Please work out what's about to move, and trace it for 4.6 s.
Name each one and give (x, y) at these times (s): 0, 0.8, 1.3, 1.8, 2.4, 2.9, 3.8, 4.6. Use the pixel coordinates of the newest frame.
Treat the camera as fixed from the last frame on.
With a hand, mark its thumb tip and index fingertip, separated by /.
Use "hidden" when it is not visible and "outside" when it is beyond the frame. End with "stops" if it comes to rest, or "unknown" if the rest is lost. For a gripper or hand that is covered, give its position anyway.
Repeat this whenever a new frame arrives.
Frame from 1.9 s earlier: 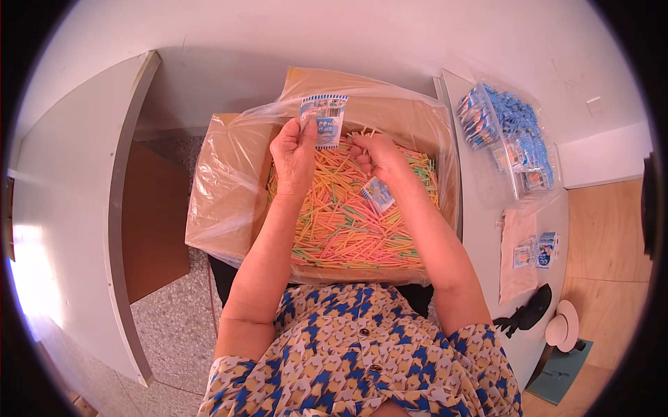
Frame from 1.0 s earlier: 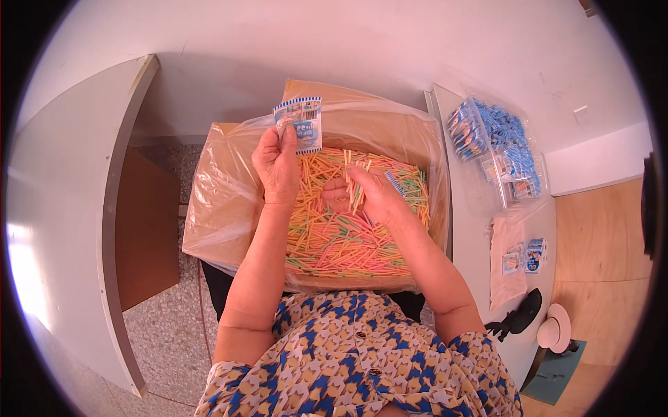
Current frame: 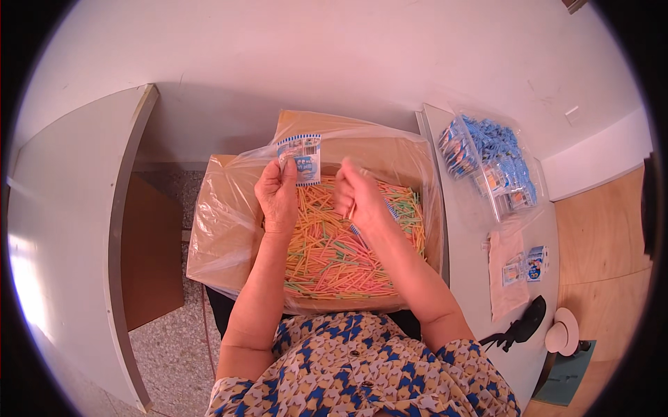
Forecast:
blue and white snack pouch: (301, 161) (336, 179) (368, 237) (363, 258) (370, 253) (372, 251) (370, 239) (376, 237)
bunch of colorful candy sticks: (352, 201) (372, 154) (371, 192) (393, 205) (385, 222) (385, 213) (397, 255) (401, 231)
left hand: (289, 161)/(296, 158) (327, 179)/(332, 177) (363, 229)/(368, 228) (360, 251)/(368, 246) (364, 251)/(369, 245) (369, 244)/(374, 239) (370, 231)/(378, 231) (373, 237)/(381, 231)
right hand: (346, 158)/(347, 177) (374, 124)/(372, 145) (355, 180)/(359, 197) (398, 180)/(390, 201) (367, 219)/(367, 210) (368, 205)/(379, 209) (387, 241)/(393, 243) (395, 209)/(402, 220)

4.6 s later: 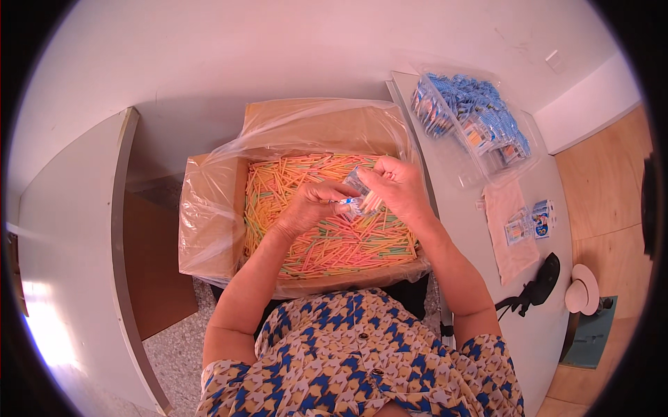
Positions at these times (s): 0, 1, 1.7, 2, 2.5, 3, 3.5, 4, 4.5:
blue and white snack pouch: (352, 207) (521, 219) (515, 228) stops
blue and white snack pouch: (358, 180) (358, 180) (351, 187) (352, 188) (328, 187) (321, 173) stops
bunch of colorful candy sticks: hidden hidden hidden hidden hidden hidden (372, 181) (365, 178) (377, 207)
left hand: (348, 208)/(355, 200) (325, 197)/(330, 187) (334, 182)/(328, 177) (334, 174)/(333, 170) (325, 188)/(330, 181) (317, 174)/(319, 171) (311, 172)/(314, 163) (311, 168)/(313, 161) (316, 171)/(320, 164)
right hand: (362, 175)/(373, 186) (515, 225)/(517, 220) (510, 219)/(513, 211) (418, 209)/(421, 198) (375, 221)/(370, 214) (380, 226)/(376, 220) (361, 174)/(363, 181) (351, 166)/(356, 170) (365, 211)/(372, 209)

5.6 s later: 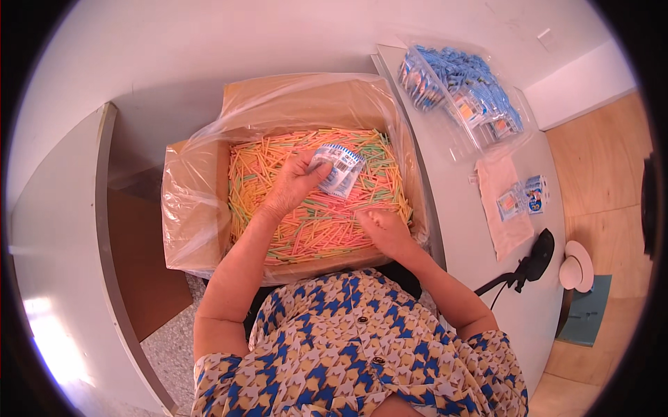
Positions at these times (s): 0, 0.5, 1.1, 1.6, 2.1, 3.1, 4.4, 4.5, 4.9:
blue and white snack pouch: (334, 167) (341, 181) (344, 186) (336, 169) (344, 183) (365, 186) (510, 209) stops
blue and white snack pouch: (345, 180) (345, 180) (345, 180) (345, 180) (345, 180) (345, 180) (362, 170) (366, 181) (299, 157)
bunch of colorful candy sticks: (375, 195) (389, 179) (365, 172) (371, 173) (377, 174) hidden hidden hidden hidden
left hand: (328, 166)/(335, 162) (335, 184)/(339, 183) (343, 192)/(350, 184) (329, 168)/(335, 173) (337, 186)/(342, 178) (333, 193)/(339, 186) (338, 170)/(342, 167) (341, 181)/(347, 178) (291, 157)/(298, 149)
right hand: (361, 214)/(372, 232) (383, 141)/(388, 168) (353, 137)/(362, 157) (363, 224)/(378, 227) (364, 138)/(370, 161) (384, 185)/(385, 172) (401, 190)/(404, 170) (374, 187)/(373, 172) (376, 217)/(374, 211)

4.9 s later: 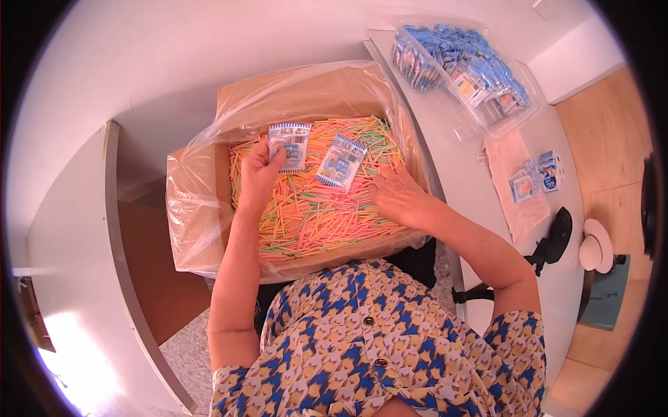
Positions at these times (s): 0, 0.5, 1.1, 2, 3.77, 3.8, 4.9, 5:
blue and white snack pouch: (289, 147) (274, 130) (243, 123) (222, 126) (353, 181) (355, 182) (359, 171) (360, 170)
bunch of colorful candy sticks: hidden hidden hidden (286, 155) (409, 166) (412, 166) (403, 171) (403, 162)
left hand: (285, 149)/(292, 140) (270, 133)/(273, 129) (241, 127)/(242, 122) (223, 132)/(220, 125) (340, 175)/(347, 173) (343, 175)/(350, 175) (352, 174)/(357, 171) (353, 175)/(358, 167)
right hand: (382, 202)/(379, 196) (326, 227)/(315, 215) (304, 218)/(301, 212) (281, 160)/(284, 165) (400, 147)/(396, 170) (402, 146)/(399, 168) (381, 165)/(385, 179) (384, 148)/(385, 163)

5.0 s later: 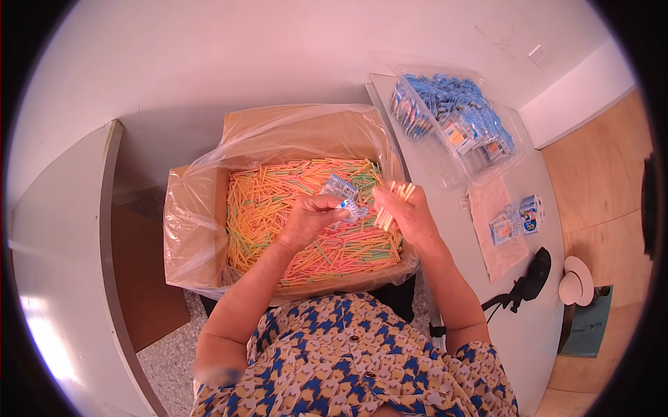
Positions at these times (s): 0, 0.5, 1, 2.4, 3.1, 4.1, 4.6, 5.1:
bunch of colorful candy sticks: (392, 206) (380, 194) (388, 192) (356, 206) hidden hidden hidden hidden
right hand: (376, 193)/(376, 207) (364, 183)/(372, 199) (374, 176)/(377, 192) (394, 149)/(370, 160) (391, 164)/(355, 167) (367, 195)/(370, 193) (382, 198)/(383, 193) (364, 200)/(365, 192)

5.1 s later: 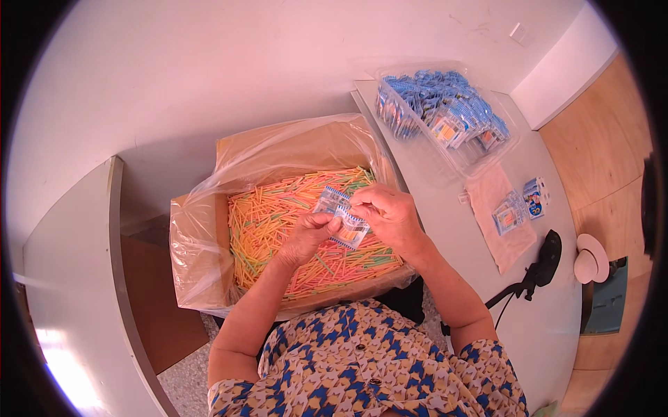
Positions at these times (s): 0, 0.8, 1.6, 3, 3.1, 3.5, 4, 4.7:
blue and white snack pouch: (350, 228) (400, 253) (510, 218) stops
blue and white snack pouch: (332, 201) (332, 201) (323, 202) (237, 207) (235, 207) (235, 207) (236, 205) (326, 224)
bunch of colorful candy sticks: hidden hidden hidden (316, 230) (301, 206) (291, 189) (291, 240) (382, 212)
left hand: (339, 223)/(347, 225) (317, 217)/(325, 219) (314, 205)/(308, 197) (232, 206)/(240, 203) (230, 207)/(239, 204) (230, 208)/(239, 207) (231, 205)/(239, 203) (312, 216)/(320, 217)
right hand: (356, 209)/(355, 202) (409, 248)/(405, 228) (498, 218)/(502, 205) (305, 233)/(314, 241) (295, 212)/(301, 222) (280, 183)/(281, 186) (282, 245)/(292, 253) (374, 194)/(376, 217)

